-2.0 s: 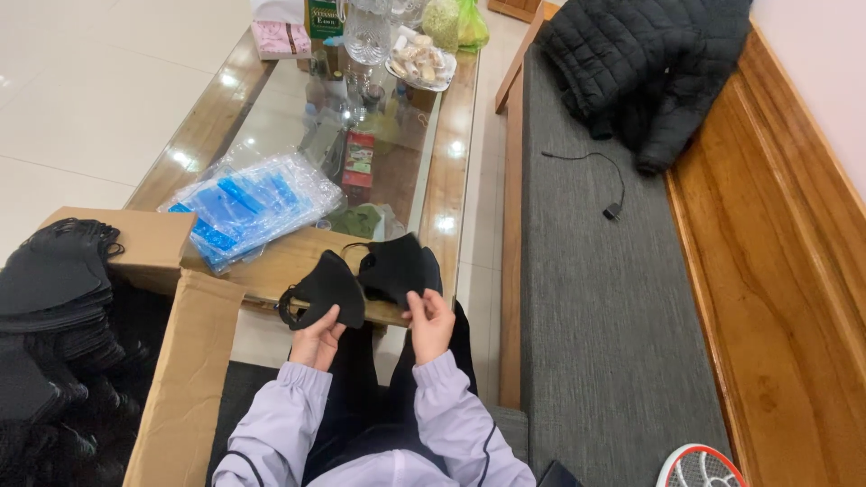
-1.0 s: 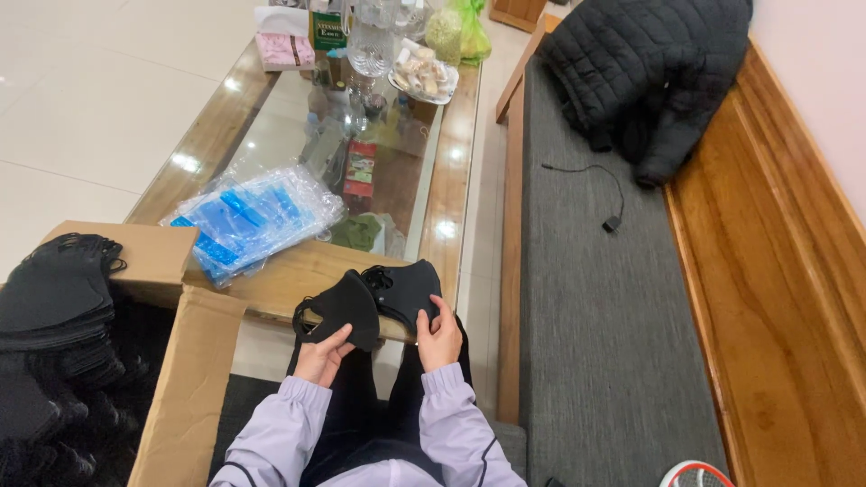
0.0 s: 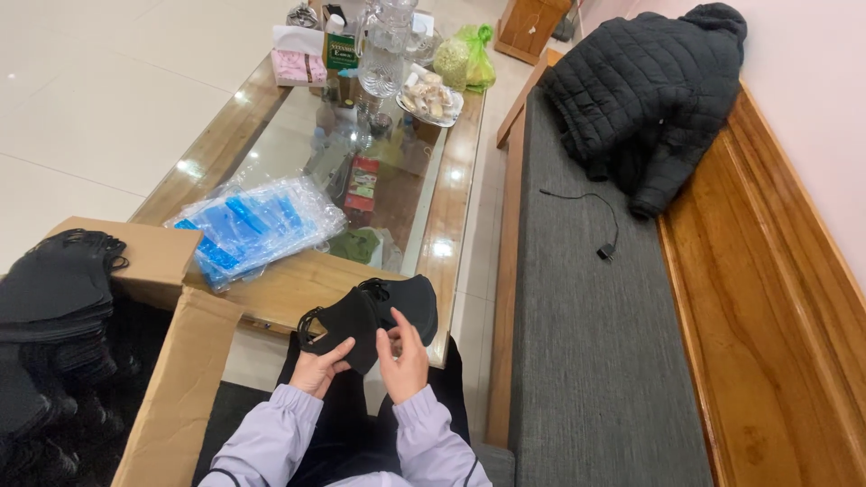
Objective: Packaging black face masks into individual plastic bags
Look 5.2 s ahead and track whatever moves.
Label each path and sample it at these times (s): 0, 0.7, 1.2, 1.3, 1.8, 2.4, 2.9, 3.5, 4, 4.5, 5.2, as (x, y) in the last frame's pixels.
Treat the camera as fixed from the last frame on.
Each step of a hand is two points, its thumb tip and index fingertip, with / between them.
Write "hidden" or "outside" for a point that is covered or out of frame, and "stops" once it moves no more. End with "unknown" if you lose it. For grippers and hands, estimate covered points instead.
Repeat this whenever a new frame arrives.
small bunch of black face masks: (346, 327) (349, 341) (340, 328) (339, 327) (338, 335) (329, 319) (330, 320) (330, 322) (334, 325) (343, 329) (355, 338)
black face mask: hidden (350, 340) (348, 322) (347, 320) (344, 320) (404, 297) (404, 303) (406, 302) (406, 305) (404, 302) hidden
left hand: (353, 342)/(343, 322) (369, 352)/(360, 342) (348, 338)/(342, 323) (347, 337)/(339, 329) (350, 344)/(342, 324) (336, 337)/(338, 330) (338, 338)/(340, 327) (342, 341)/(337, 333) (344, 340)/(335, 323) (352, 343)/(342, 326) (362, 348)/(356, 337)
right hand: (382, 332)/(392, 310) (368, 321)/(367, 304) (355, 340)/(361, 330) (356, 343)/(360, 334) (370, 337)/(360, 334) (420, 315)/(433, 305) (420, 316)/(435, 302) (423, 318)/(438, 304) (419, 323)/(436, 307) (408, 319)/(417, 301) (370, 329)/(383, 299)

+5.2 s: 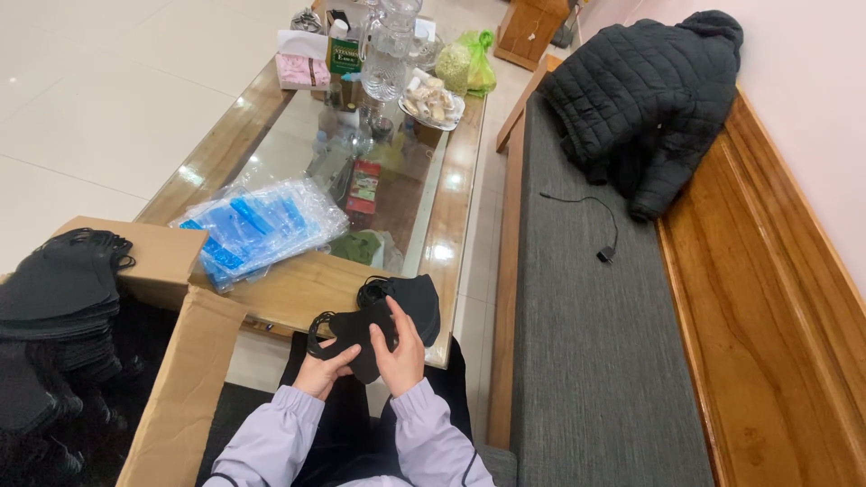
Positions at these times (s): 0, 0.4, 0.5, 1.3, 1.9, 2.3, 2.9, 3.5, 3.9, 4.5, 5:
small bunch of black face masks: (359, 337) (354, 340) (354, 340) (344, 324) (338, 334) (335, 334) (328, 317) stops
black face mask: hidden (355, 339) (356, 339) (350, 316) (350, 314) (371, 310) (406, 305) stops
left hand: (365, 346)/(360, 336) (368, 348)/(362, 338) (368, 347)/(362, 337) (348, 338)/(342, 326) (351, 344)/(346, 327) (344, 339)/(346, 334) (336, 335)/(341, 326) (336, 336)/(343, 328) stops
right hand: (374, 327)/(387, 298) (375, 324)/(372, 314) (373, 325)/(374, 321) (364, 342)/(365, 332) (373, 340)/(364, 328) (404, 320)/(404, 315) (424, 320)/(431, 312) (425, 319)/(430, 311) (425, 314)/(430, 304) stops

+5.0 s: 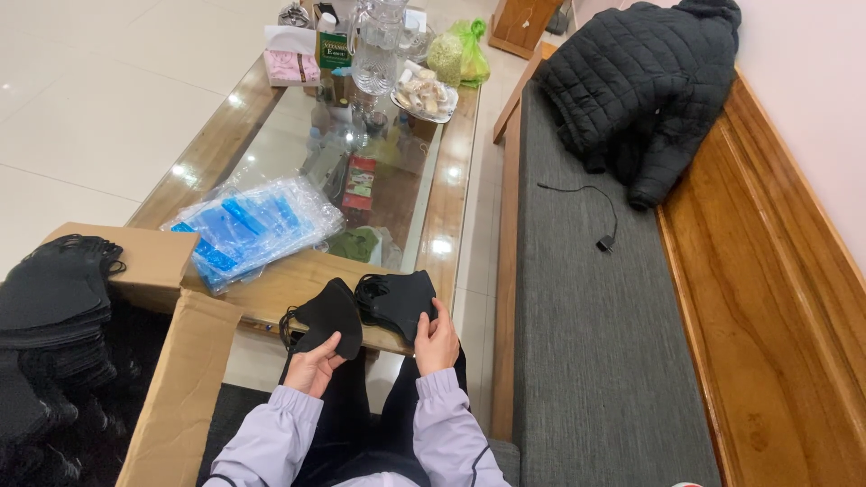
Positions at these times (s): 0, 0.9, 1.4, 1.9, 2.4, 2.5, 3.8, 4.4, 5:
small bunch of black face masks: (330, 318) (350, 331) (350, 337) (349, 337) (350, 337) (350, 336) (350, 336) (341, 321) (337, 332)
black face mask: hidden hidden hidden hidden (351, 335) (351, 335) (351, 334) (347, 314) (348, 314)
left hand: (338, 335)/(344, 331) (355, 347)/(350, 328) (358, 349)/(359, 334) (357, 348)/(357, 330) (357, 348)/(356, 332) (358, 347)/(357, 331) (357, 346)/(357, 331) (347, 338)/(342, 328) (347, 340)/(342, 325)
right hand: (426, 314)/(433, 300) (376, 329)/(381, 301) (370, 323)/(367, 302) (376, 320)/(367, 306) (373, 323)/(367, 321) (371, 324)/(366, 317) (374, 324)/(373, 313) (356, 341)/(359, 330) (381, 325)/(372, 321)

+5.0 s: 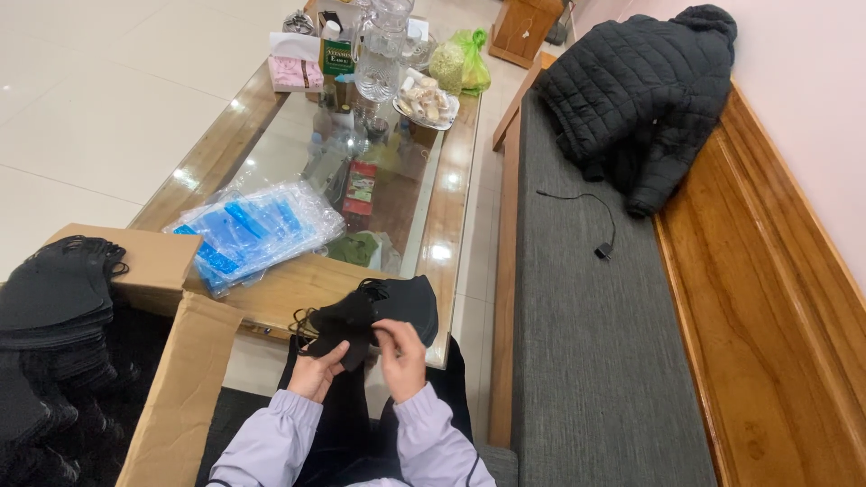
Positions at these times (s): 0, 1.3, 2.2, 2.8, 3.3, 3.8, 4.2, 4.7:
small bunch of black face masks: (337, 337) (331, 324) (351, 333) (353, 341) (353, 340) (356, 346) (344, 329) (340, 341)
black face mask: (349, 319) (405, 306) (411, 305) hidden hidden hidden hidden hidden
black face mask: hidden hidden hidden hidden hidden (357, 343) (351, 322) (346, 336)
left hand: (347, 345)/(342, 330) (340, 340)/(337, 330) (353, 350)/(350, 334) (360, 355)/(363, 345) (360, 353)/(362, 346) (365, 359)/(367, 349) (349, 345)/(346, 333) (355, 351)/(349, 332)
right hand: (382, 330)/(373, 326) (419, 318)/(429, 303) (374, 336)/(376, 309) (378, 330)/(378, 301) (380, 330)/(379, 303) (382, 329)/(376, 327) (360, 343)/(366, 329) (375, 334)/(370, 327)

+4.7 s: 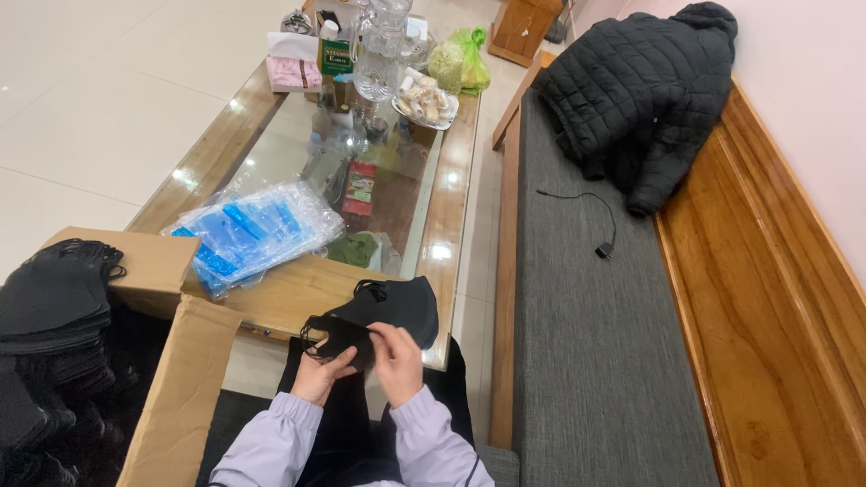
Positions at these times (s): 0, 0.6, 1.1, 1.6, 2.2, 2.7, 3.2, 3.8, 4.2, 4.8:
small bunch of black face masks: (340, 342) (328, 321) (332, 321) (342, 324) (352, 332) (329, 337) (401, 308) hidden hidden hidden
black face mask: (345, 337) (397, 305) (403, 309) (404, 309) (409, 306) hidden hidden hidden hidden hidden
left hand: (354, 351)/(348, 333) (341, 340)/(336, 334) (343, 343)/(339, 333) (348, 339)/(343, 333) (351, 351)/(353, 353) (347, 351)/(348, 346) stops
right hand: (375, 335)/(369, 328) (412, 320)/(422, 308) (419, 321)/(433, 305) (416, 321)/(427, 304) (378, 331)/(380, 321) (363, 350)/(349, 338) (419, 313)/(430, 300) (421, 317)/(436, 301) (416, 317)/(443, 301) (405, 321)/(420, 312)

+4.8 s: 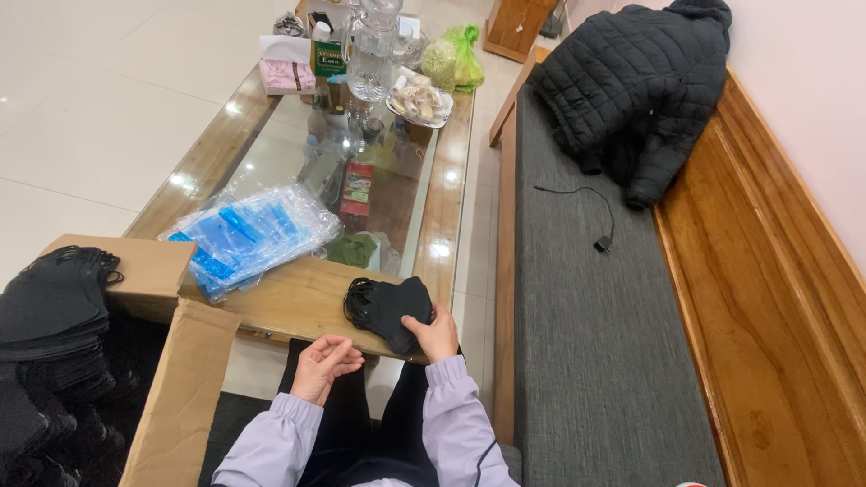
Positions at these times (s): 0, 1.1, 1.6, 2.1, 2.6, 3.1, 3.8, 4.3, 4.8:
left hand: (349, 342)/(348, 344) (382, 327)/(392, 288) (381, 333)/(397, 292) (381, 332)/(402, 294) (382, 336)/(399, 290) (372, 334)/(404, 290) (380, 335)/(403, 293) (374, 335)/(408, 295) (384, 332)/(402, 289)
right hand: (404, 318)/(418, 309) (395, 330)/(402, 309) (399, 333)/(406, 305) stops

